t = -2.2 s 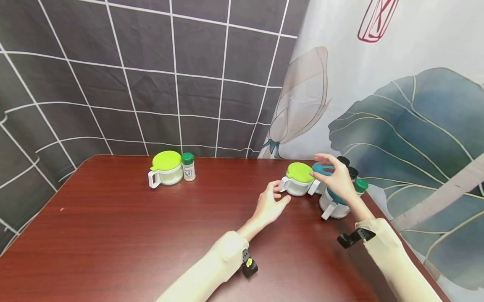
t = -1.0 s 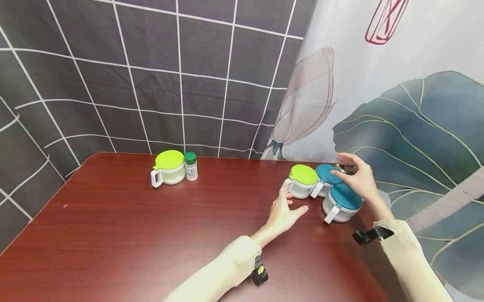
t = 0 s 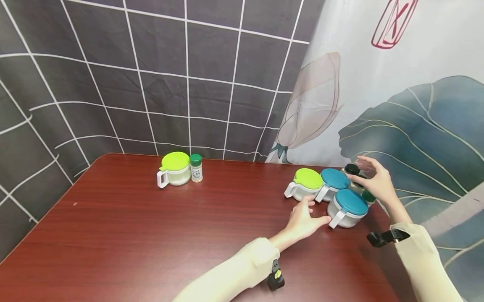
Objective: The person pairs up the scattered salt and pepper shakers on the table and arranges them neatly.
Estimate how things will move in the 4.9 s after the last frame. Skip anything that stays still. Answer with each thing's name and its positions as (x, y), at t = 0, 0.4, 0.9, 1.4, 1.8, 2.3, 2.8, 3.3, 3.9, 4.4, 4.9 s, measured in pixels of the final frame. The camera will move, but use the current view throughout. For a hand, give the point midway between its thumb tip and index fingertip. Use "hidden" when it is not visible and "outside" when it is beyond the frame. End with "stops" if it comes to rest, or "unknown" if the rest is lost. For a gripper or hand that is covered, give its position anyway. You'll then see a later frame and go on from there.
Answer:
white seasoning pot with blue lid: (349, 208) (349, 208) (349, 208) (349, 208) (350, 208) (347, 209) (343, 211) (338, 211) (333, 211) stops
left hand: (326, 208) (332, 211) (334, 216) (342, 223) (344, 224) (340, 224) (335, 219) (330, 218) (324, 214) (323, 209) (320, 210)
right hand: (359, 167) (363, 170) (366, 174) (367, 177) (367, 179) stops

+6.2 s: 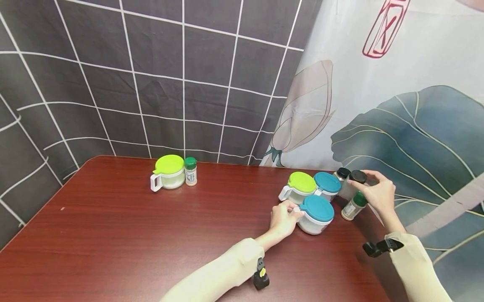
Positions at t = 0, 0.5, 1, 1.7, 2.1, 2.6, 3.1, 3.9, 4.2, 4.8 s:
white seasoning pot with blue lid: (316, 215) (315, 213) (312, 211) (298, 208) (289, 206) (279, 202) (269, 198) (260, 196) (256, 195) (246, 193)
pepper shaker with black cap: (352, 185) (353, 183) (355, 180) (353, 177) (349, 176) (341, 176) (332, 176) (318, 178) (312, 179) (298, 179)
left hand: (305, 212) (303, 210) (301, 208) (287, 206) (278, 204) (268, 201) (258, 198) (248, 196) (245, 194) (235, 193)
right hand: (361, 177) (362, 176) (365, 173) (362, 169) (359, 168) (349, 168) (340, 169) (326, 170) (319, 170) (304, 170)

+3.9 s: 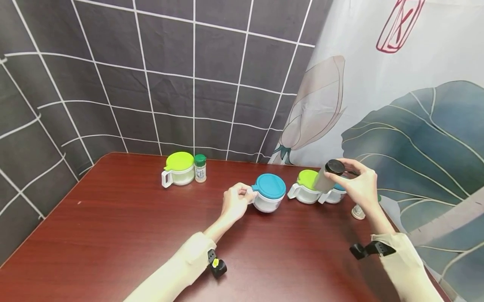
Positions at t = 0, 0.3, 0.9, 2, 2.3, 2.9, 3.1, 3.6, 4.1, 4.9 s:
white seasoning pot with blue lid: (269, 193) (265, 193) (255, 190) (243, 184) (240, 183) (239, 179) (238, 178) (237, 178) stops
pepper shaker with black cap: (328, 176) (322, 177) (308, 177) (282, 177) (278, 178) (271, 176) (268, 176) (262, 178) (260, 175) (258, 175)
left hand: (258, 193) (254, 191) (244, 190) (232, 185) (229, 184) (229, 182) (228, 181) (227, 181) (226, 178) (226, 176)
right hand: (336, 168) (330, 168) (314, 168) (288, 169) (283, 170) (275, 168) (273, 169) (266, 169) (263, 167) (261, 167)

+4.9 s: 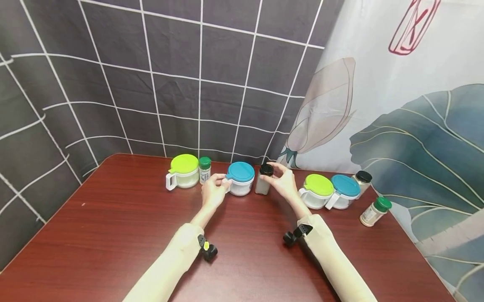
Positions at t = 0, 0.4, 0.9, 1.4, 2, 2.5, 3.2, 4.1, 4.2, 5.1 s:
left hand: (231, 180) (231, 180) (231, 179) (232, 179) (230, 177) (231, 176) (229, 173) (239, 171) (241, 172) (264, 177)
right hand: (267, 171) (267, 171) (265, 171) (265, 170) (263, 168) (263, 167) (265, 166) (273, 167) (274, 168) (298, 169)

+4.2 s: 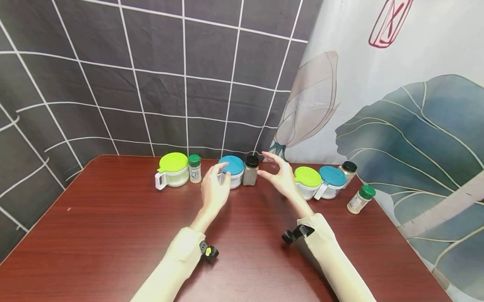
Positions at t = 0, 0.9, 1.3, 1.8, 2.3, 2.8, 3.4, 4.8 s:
left hand: (231, 168) (254, 172) (265, 175) (276, 177) (282, 178) (285, 178) (289, 178) (296, 182)
right hand: (264, 162) (286, 162) (299, 162) (313, 165) (329, 166) (339, 168) (356, 172) (376, 187)

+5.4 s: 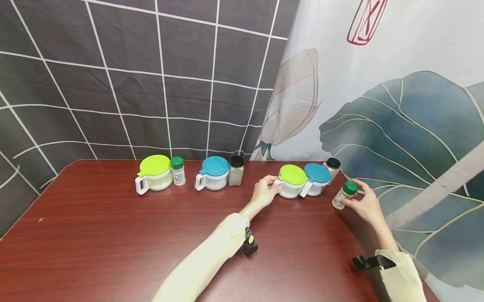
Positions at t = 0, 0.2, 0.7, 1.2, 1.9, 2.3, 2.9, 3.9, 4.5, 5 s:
white seasoning pot with lime green lid: (291, 181) (291, 181) (290, 182) (288, 184) (288, 183) (288, 184) (287, 185) (278, 185) (270, 186) (263, 189)
labeled shaker with green cap: (345, 195) (344, 194) (344, 196) (342, 196) (338, 196) (335, 196) (331, 194) (324, 190) (314, 190) (307, 189)
left hand: (283, 183) (282, 184) (279, 184) (275, 182) (279, 180) (278, 182) (277, 184) (267, 184) (258, 185) (251, 187)
right hand: (351, 190) (351, 190) (352, 189) (350, 191) (345, 190) (343, 190) (338, 189) (331, 184) (320, 183) (312, 182)

